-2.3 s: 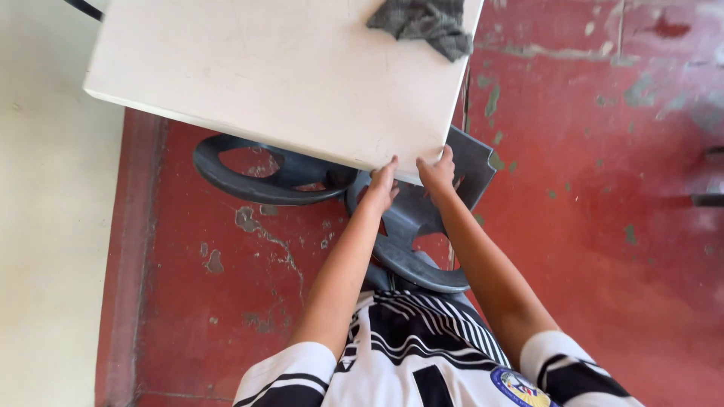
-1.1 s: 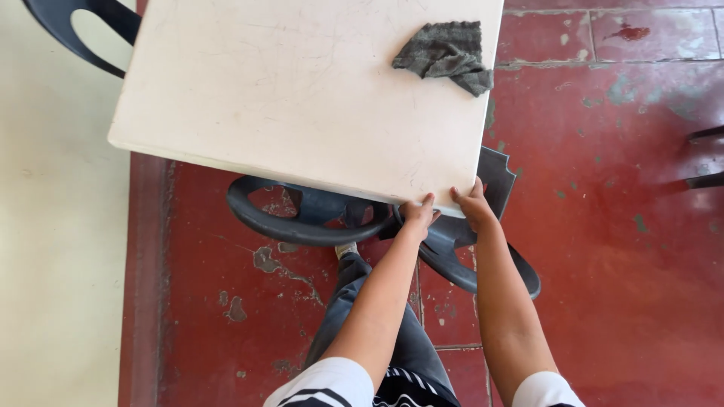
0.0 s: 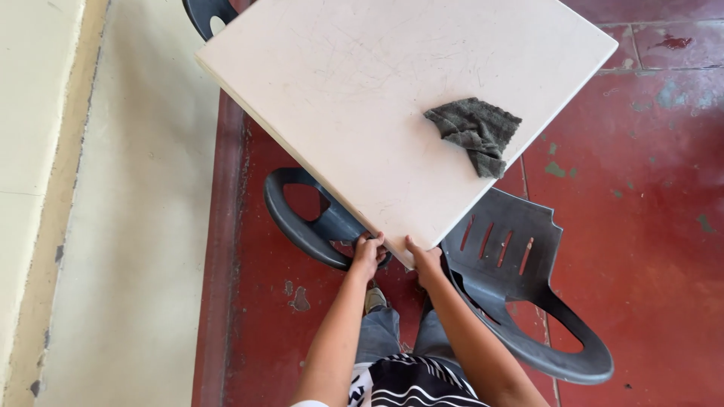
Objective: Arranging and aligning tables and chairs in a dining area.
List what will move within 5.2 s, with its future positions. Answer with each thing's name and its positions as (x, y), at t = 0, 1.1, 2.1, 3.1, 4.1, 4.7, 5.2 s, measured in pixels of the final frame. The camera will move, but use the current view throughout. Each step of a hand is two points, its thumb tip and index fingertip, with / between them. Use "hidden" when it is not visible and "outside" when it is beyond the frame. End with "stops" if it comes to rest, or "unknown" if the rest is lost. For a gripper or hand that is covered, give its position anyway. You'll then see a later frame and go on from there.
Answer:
white square table: (405, 85) (399, 95) (401, 113) (400, 115) (339, 111) stops
black plastic chair: (509, 271) (509, 271) (509, 271) (509, 271) (517, 300) (547, 276) (561, 249)
left hand: (383, 234)/(380, 231) (369, 242)/(339, 232) (386, 263)/(363, 257) (382, 265)/(354, 243) (463, 324)/(439, 308) (530, 335)/(524, 333) (547, 304)/(543, 304)
right hand: (407, 238)/(418, 241) (427, 216)/(430, 219) (429, 244)/(422, 251) (469, 288)/(474, 280) (575, 345)/(577, 335) (684, 272)/(695, 263) (654, 266)/outside

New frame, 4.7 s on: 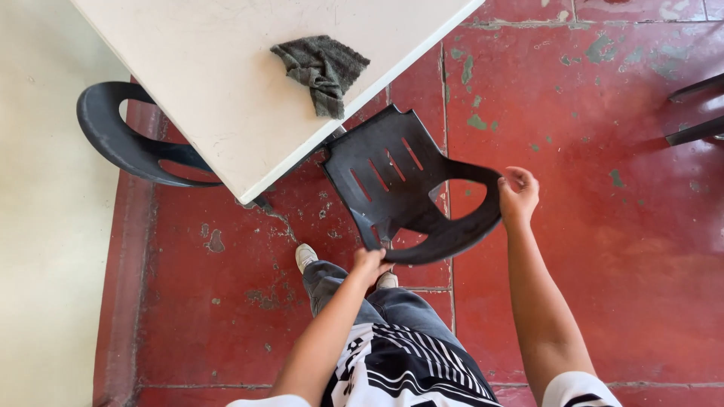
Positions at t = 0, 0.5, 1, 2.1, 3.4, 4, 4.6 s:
black plastic chair: (402, 194) (416, 166) (429, 151) (465, 76) stops
left hand: (383, 249)/(381, 249) (402, 222)/(401, 223) (415, 142)/(400, 139) (542, 27)/(530, 32) outside outside outside
right hand: (502, 178)/(512, 170) (481, 176)/(539, 151) (495, 160)/(536, 122) outside outside outside outside

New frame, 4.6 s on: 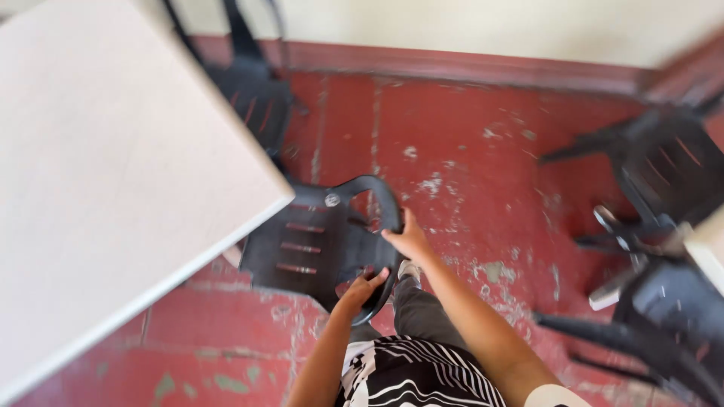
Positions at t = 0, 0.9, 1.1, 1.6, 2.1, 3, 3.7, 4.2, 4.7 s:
black plastic chair: (322, 243) (220, 324) (212, 326) (213, 320) (246, 294) hidden hidden hidden hidden
left hand: (387, 271)/(383, 277) (222, 369)/(210, 372) (234, 358)/(225, 358) (256, 334)/(255, 329) (368, 241)/(373, 232) (646, 194)/(633, 200) outside outside outside
right hand: (384, 234)/(404, 208) (251, 349)/(271, 325) (252, 342)/(257, 344) (288, 317)/(291, 310) (423, 263)/(418, 251) (632, 267)/(624, 264) (700, 341)/(692, 342) outside outside

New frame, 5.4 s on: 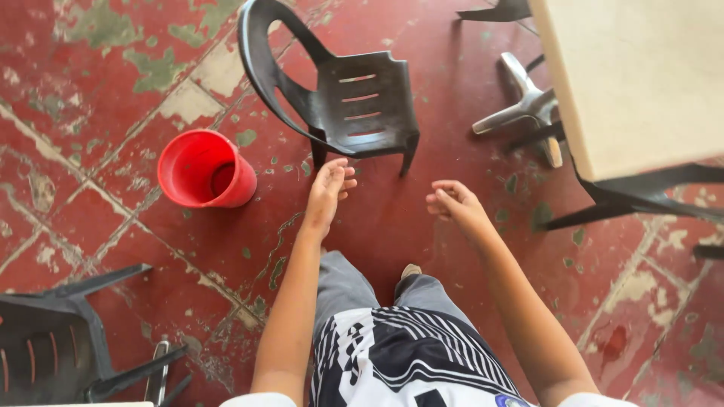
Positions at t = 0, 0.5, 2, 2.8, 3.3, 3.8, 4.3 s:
black plastic chair: (345, 99) (345, 99) (484, 35) (476, 23) stops
black plastic chair with yellow mark: (500, 11) (500, 11) (500, 11) (500, 11) (500, 11) outside outside
left hand: (339, 168)/(346, 162) (243, 66)/(230, 69) outside outside outside outside outside
right hand: (440, 192)/(434, 186) (251, 114)/(269, 81) (479, 65)/(494, 55) outside outside outside outside

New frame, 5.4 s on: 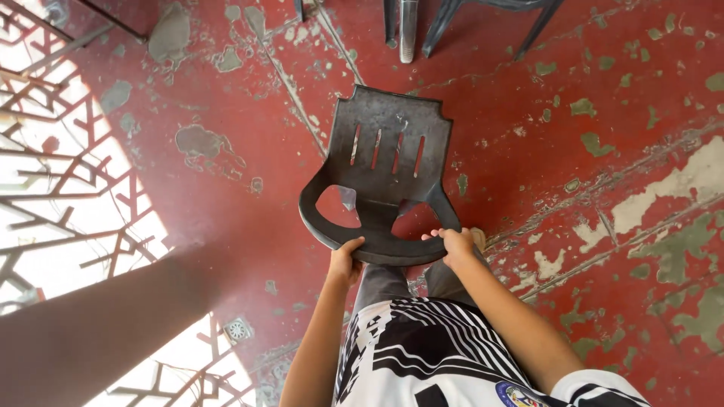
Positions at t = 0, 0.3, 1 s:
black plastic chair with yellow mark: (385, 175) (396, 132) (407, 60)
left hand: (360, 236)/(356, 232) (380, 179)/(378, 178) (387, 65)/(380, 75)
right hand: (442, 229)/(445, 227) (458, 178)/(461, 176) (476, 81)/(486, 84)

